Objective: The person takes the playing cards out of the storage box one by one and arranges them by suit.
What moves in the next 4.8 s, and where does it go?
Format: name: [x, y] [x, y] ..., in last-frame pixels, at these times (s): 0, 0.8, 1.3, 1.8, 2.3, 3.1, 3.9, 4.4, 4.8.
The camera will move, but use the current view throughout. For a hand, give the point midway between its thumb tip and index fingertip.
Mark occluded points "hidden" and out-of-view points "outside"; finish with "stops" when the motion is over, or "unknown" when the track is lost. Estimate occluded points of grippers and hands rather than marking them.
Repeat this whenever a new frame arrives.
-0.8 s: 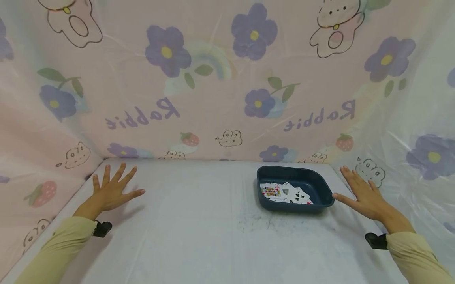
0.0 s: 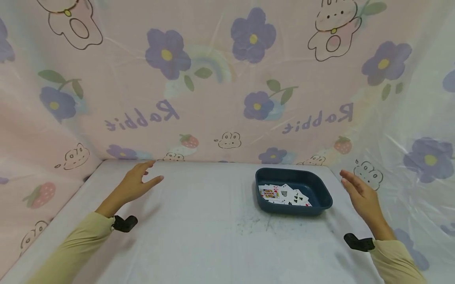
left hand: [159, 169] [189, 163] [208, 161] [228, 165] [244, 170] [270, 182] [283, 191] [279, 193] [278, 193]
right hand: [347, 176] [339, 179] [336, 183] [333, 185] stops

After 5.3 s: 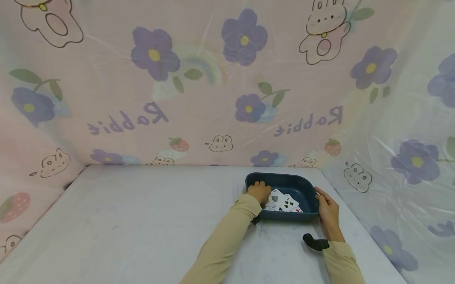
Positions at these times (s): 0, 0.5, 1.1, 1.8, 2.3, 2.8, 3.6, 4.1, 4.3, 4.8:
king of hearts playing card: hidden hidden [273, 198] [275, 186] [269, 180] [258, 176] [233, 174] [209, 178] [198, 178] [176, 179]
left hand: [269, 202] [269, 201] [272, 201] [276, 191] [272, 183] [260, 177] [235, 176] [210, 180] [201, 181] [179, 180]

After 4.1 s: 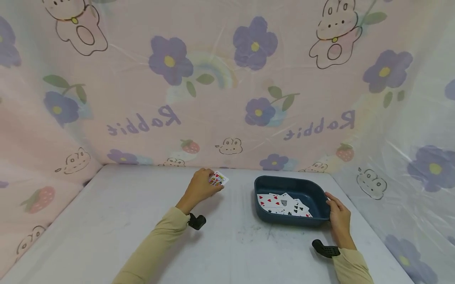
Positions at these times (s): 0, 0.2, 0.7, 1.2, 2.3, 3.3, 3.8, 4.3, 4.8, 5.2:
king of hearts playing card: [218, 179] [208, 179] [187, 179] [168, 179] [154, 191] [154, 196] stops
left hand: [220, 182] [211, 181] [189, 180] [169, 181] [154, 193] [156, 188] [171, 179] [191, 179] [211, 181] [229, 185]

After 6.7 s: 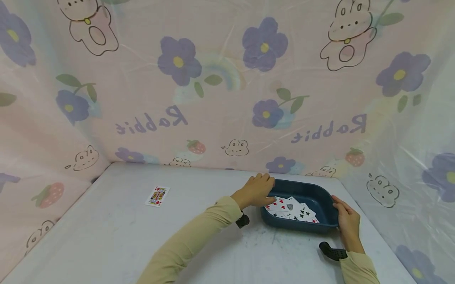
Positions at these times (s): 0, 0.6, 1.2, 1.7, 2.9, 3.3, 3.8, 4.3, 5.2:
five of hearts playing card: [277, 206] [277, 206] [277, 206] [283, 207] [289, 206] [287, 206] [288, 205] [286, 205] [287, 197]
left hand: [277, 195] [280, 202] [281, 206] [281, 203] [284, 211] [284, 204] [287, 200] [286, 200] [283, 193]

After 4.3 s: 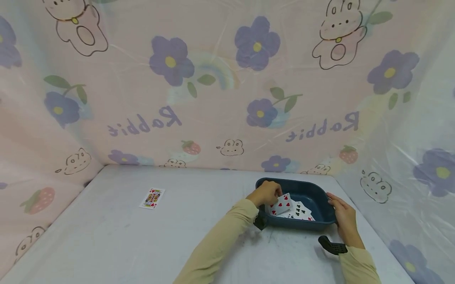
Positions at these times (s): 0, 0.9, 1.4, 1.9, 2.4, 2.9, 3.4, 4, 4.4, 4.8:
five of hearts playing card: [281, 204] [281, 196] [277, 190] [268, 188] [253, 186] [233, 184] [213, 182] [192, 183] [177, 191] [164, 202]
left hand: [281, 199] [279, 192] [275, 187] [264, 186] [247, 183] [227, 182] [207, 180] [185, 183] [170, 189] [157, 201]

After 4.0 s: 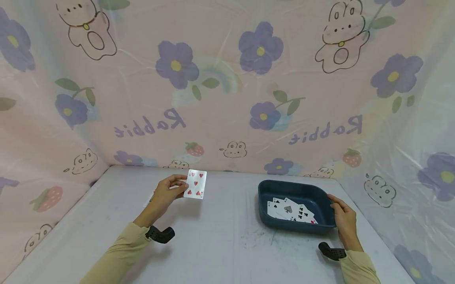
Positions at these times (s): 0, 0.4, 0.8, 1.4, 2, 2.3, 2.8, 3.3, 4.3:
five of hearts playing card: [196, 184] [181, 191] [169, 202] [148, 217] [141, 223] stops
left hand: [189, 184] [173, 190] [161, 201] [140, 217] [133, 225] [134, 225] [132, 220] [151, 203] [205, 186]

